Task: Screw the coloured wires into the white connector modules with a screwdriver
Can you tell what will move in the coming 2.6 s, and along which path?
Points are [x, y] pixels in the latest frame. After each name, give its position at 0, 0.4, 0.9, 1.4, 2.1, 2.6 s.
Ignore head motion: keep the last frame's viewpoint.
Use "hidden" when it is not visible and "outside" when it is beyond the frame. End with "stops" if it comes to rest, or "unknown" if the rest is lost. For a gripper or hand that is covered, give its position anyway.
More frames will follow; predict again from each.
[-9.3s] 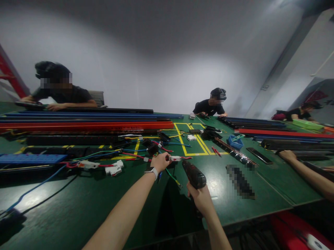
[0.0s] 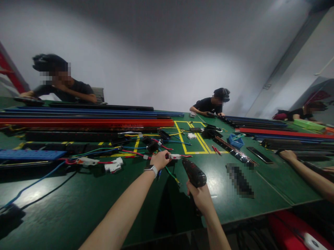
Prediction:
black cordless electric screwdriver: [194, 174] [194, 175] [195, 175] [195, 175] [204, 169] [209, 166]

